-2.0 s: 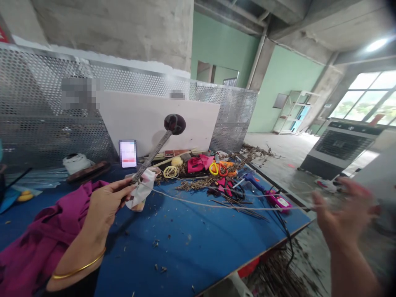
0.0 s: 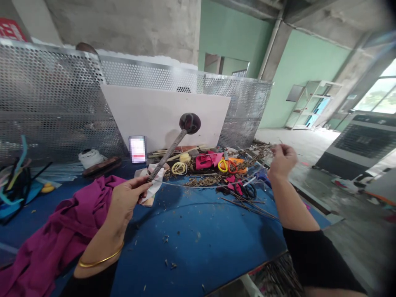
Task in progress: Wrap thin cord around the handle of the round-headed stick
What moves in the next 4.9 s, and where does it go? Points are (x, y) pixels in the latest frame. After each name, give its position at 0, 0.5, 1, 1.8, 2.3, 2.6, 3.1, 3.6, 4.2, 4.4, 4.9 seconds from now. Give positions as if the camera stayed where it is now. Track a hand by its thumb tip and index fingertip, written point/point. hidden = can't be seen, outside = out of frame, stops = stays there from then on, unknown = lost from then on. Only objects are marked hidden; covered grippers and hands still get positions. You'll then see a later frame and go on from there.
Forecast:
round-headed stick: (159, 167) hidden hidden (185, 181) (189, 188) (191, 192) (193, 201) (195, 203) (194, 202) (192, 201) (171, 187)
thin cord: (213, 187) (213, 194) (212, 201) (212, 202) (213, 204) (214, 203) (225, 196) (227, 197) (227, 198) (191, 193) (208, 169)
right hand: (274, 147)/(271, 147) (258, 164)/(261, 152) (264, 168)/(263, 166) (189, 196)/(188, 207) (183, 213)/(190, 223) (185, 208)/(186, 216) (193, 190)/(193, 199) (192, 186)/(189, 193) (190, 189)/(188, 195) (193, 184)/(192, 192) (241, 157)/(240, 159)

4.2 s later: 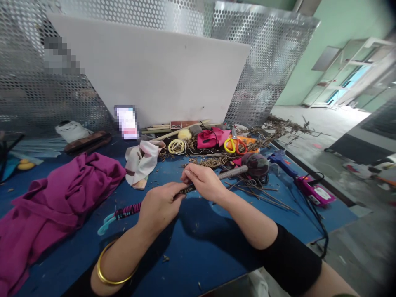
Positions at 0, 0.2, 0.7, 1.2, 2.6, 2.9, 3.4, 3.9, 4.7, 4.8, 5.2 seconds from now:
round-headed stick: (191, 188) (189, 187) (161, 170) (180, 171) (188, 173) (187, 175) (190, 185) (193, 187) stops
thin cord: (233, 186) (187, 179) (209, 149) hidden (204, 185) (209, 183) (232, 187) (189, 184) (191, 181) stops
left hand: (182, 194)/(190, 188) (179, 192)/(186, 185) (152, 177)/(156, 169) (161, 184)/(164, 176) (175, 183)/(178, 177) (173, 185)/(179, 179) (180, 191)/(186, 186) (181, 193)/(185, 187) (182, 195)/(189, 187) (183, 194)/(190, 187) (184, 193)/(191, 189)
right hand: (186, 173)/(184, 181) (189, 168)/(188, 177) (257, 134)/(254, 137) unknown

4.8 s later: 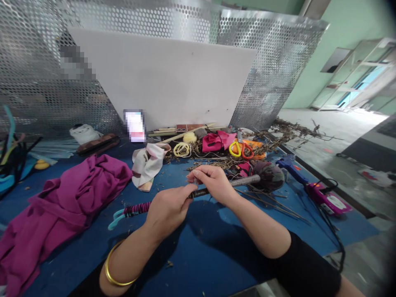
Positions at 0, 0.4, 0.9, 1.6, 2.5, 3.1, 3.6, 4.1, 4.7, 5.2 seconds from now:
round-headed stick: (199, 193) (201, 192) (174, 173) (186, 177) (193, 179) (193, 179) (190, 187) (192, 189) stops
thin cord: (197, 185) (196, 184) (217, 152) (219, 175) (214, 181) (210, 188) (191, 188) stops
left hand: (188, 198)/(195, 190) (189, 196)/(196, 193) (166, 179)/(171, 171) (168, 185)/(175, 180) (177, 190)/(184, 180) (180, 189)/(185, 183) (181, 193)/(187, 188) (182, 192)/(189, 187) (183, 194)/(187, 192) (182, 193)/(191, 188)
right hand: (193, 172)/(188, 179) (195, 169)/(194, 179) (257, 140)/(257, 146) (249, 141)/(246, 139) (188, 198)/(186, 214) (182, 213)/(191, 226) (195, 180)/(194, 194) (196, 177)/(195, 187) stops

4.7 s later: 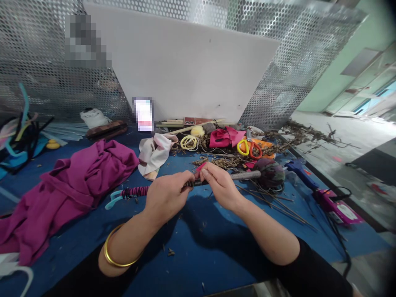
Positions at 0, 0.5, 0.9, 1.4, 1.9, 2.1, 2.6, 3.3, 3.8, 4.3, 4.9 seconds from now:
round-headed stick: (198, 182) (198, 183) (196, 180) (177, 167) (195, 167) (198, 163) (197, 167) (203, 175) (199, 181) (201, 186) (203, 185)
thin cord: (196, 179) (196, 180) (201, 174) (225, 153) (220, 171) (206, 196) (236, 190) (229, 191) (242, 187) (245, 186) (203, 181)
left hand: (188, 186)/(192, 185) (187, 185)/(197, 181) (186, 183)/(194, 180) (168, 171)/(174, 165) (174, 174)/(179, 170) (178, 174)/(181, 168) (182, 178)/(185, 172) (189, 183)/(193, 178) (189, 185)/(196, 183) (191, 189)/(197, 186) (194, 187)/(201, 186)
right hand: (203, 171)/(203, 182) (203, 171)/(203, 182) (212, 161)/(213, 171) (283, 138)/(280, 144) (250, 149)/(248, 149) (231, 157)/(230, 159) (193, 193)/(192, 200) (189, 206)/(193, 218) (205, 178)/(204, 192) (204, 171)/(198, 178) (202, 172)/(197, 178)

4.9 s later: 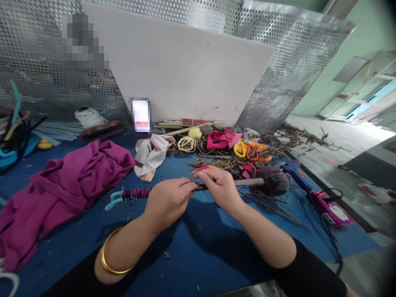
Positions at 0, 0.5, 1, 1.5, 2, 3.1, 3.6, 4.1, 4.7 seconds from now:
round-headed stick: (200, 187) (186, 175) (181, 170) (186, 165) (187, 164) (198, 176) stops
thin cord: (199, 183) (209, 163) (218, 157) (214, 172) (210, 187) (227, 187) (227, 190) (230, 187) (235, 183)
left hand: (191, 189)/(197, 188) (178, 179)/(186, 174) (171, 175)/(177, 169) (172, 173)/(175, 167) (174, 174)/(175, 169) (188, 184)/(191, 180) (188, 185)/(191, 180) (187, 182)/(189, 177) (187, 182)/(189, 177)
right hand: (199, 173)/(193, 180) (233, 156)/(234, 164) (274, 139)/(271, 145) unknown

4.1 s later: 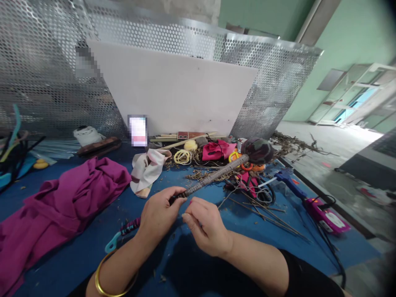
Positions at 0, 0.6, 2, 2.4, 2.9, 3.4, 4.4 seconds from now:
round-headed stick: (196, 188) (195, 188) (191, 186) (194, 187) (198, 197) (200, 208) (205, 208)
thin cord: (225, 200) (230, 196) (229, 195) (221, 201) (192, 200) (196, 206) (202, 204)
left hand: (183, 197)/(186, 191) (184, 196)/(186, 191) (185, 197)/(187, 198) (184, 197)/(186, 192) (187, 205)/(191, 202) (189, 212)/(191, 209) (196, 212)/(200, 209)
right hand: (186, 218)/(190, 228) (203, 181)/(205, 199) (200, 188)/(202, 204) (181, 227)/(188, 236) (201, 197)/(196, 207) (197, 197)/(189, 203) (199, 188)/(193, 195)

